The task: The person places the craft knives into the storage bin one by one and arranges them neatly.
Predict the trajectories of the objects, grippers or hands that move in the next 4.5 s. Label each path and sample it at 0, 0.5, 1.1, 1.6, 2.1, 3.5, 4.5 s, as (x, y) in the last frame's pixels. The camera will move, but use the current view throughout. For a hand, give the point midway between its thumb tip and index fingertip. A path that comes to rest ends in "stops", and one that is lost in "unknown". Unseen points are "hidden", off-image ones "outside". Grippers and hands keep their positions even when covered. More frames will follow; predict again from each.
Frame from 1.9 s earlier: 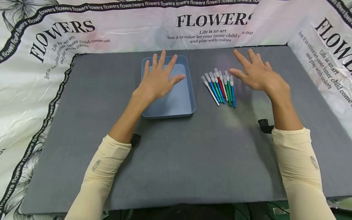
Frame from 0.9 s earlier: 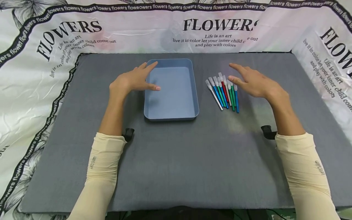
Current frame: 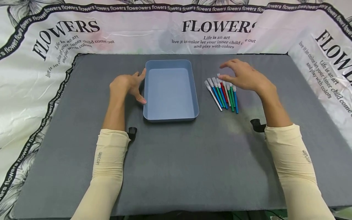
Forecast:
silver craft knife: (213, 96) (213, 96) (212, 96) (212, 93) (212, 92) (156, 99) (149, 103)
right hand: (222, 74) (218, 95) (214, 95) (214, 92) (217, 91) (160, 97) (155, 101)

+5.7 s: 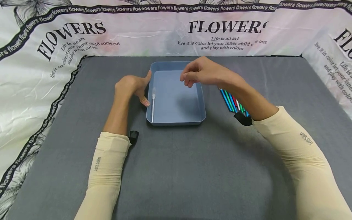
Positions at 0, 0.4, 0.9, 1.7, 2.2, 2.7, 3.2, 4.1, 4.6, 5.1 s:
blue craft knife: (224, 97) (224, 97) (224, 97) (224, 97) (225, 95) (224, 97) (224, 97) (218, 87) (196, 85) (179, 91)
right hand: (185, 80) (207, 76) (224, 87) (225, 96) (225, 96) (225, 98) (226, 98) (221, 91) (199, 89) (183, 93)

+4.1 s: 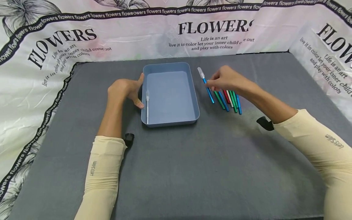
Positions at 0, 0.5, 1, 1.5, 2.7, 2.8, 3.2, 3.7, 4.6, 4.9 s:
blue craft knife: (206, 86) (185, 85) (169, 91) (161, 101) (150, 107) stops
right hand: (211, 89) (190, 88) (175, 94) (166, 101) (154, 108) (155, 109) (157, 111) (160, 111) (178, 92) (188, 86)

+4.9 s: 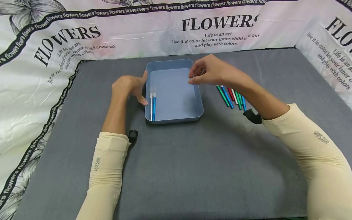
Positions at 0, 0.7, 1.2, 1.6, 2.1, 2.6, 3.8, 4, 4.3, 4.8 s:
green craft knife: (221, 92) (221, 92) (221, 92) (221, 92) (221, 92) (219, 92) (215, 87) (212, 85) (203, 83) (178, 89)
right hand: (192, 83) (211, 73) (218, 80) (222, 87) (222, 91) (220, 93) (216, 88) (214, 86) (205, 84) (184, 89)

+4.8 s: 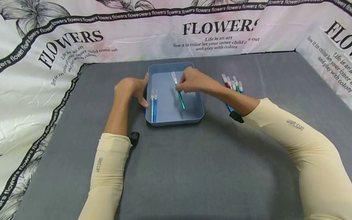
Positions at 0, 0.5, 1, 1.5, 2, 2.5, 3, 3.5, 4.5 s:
green craft knife: (178, 90) (164, 104) (158, 106) stops
right hand: (185, 91) (167, 101) (162, 102) (163, 102) (181, 86) (214, 80) (227, 92) (227, 97) (225, 96)

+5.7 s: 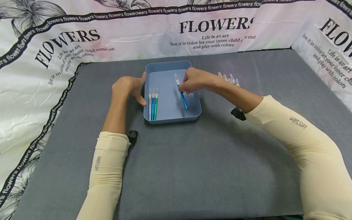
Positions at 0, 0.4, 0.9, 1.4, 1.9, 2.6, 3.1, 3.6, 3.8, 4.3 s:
blue craft knife: (181, 92) (170, 100) (163, 103) (159, 104) stops
right hand: (187, 92) (174, 98) (167, 102) (162, 104) (163, 106) (176, 93) (211, 78) (228, 84) (228, 86) (224, 87)

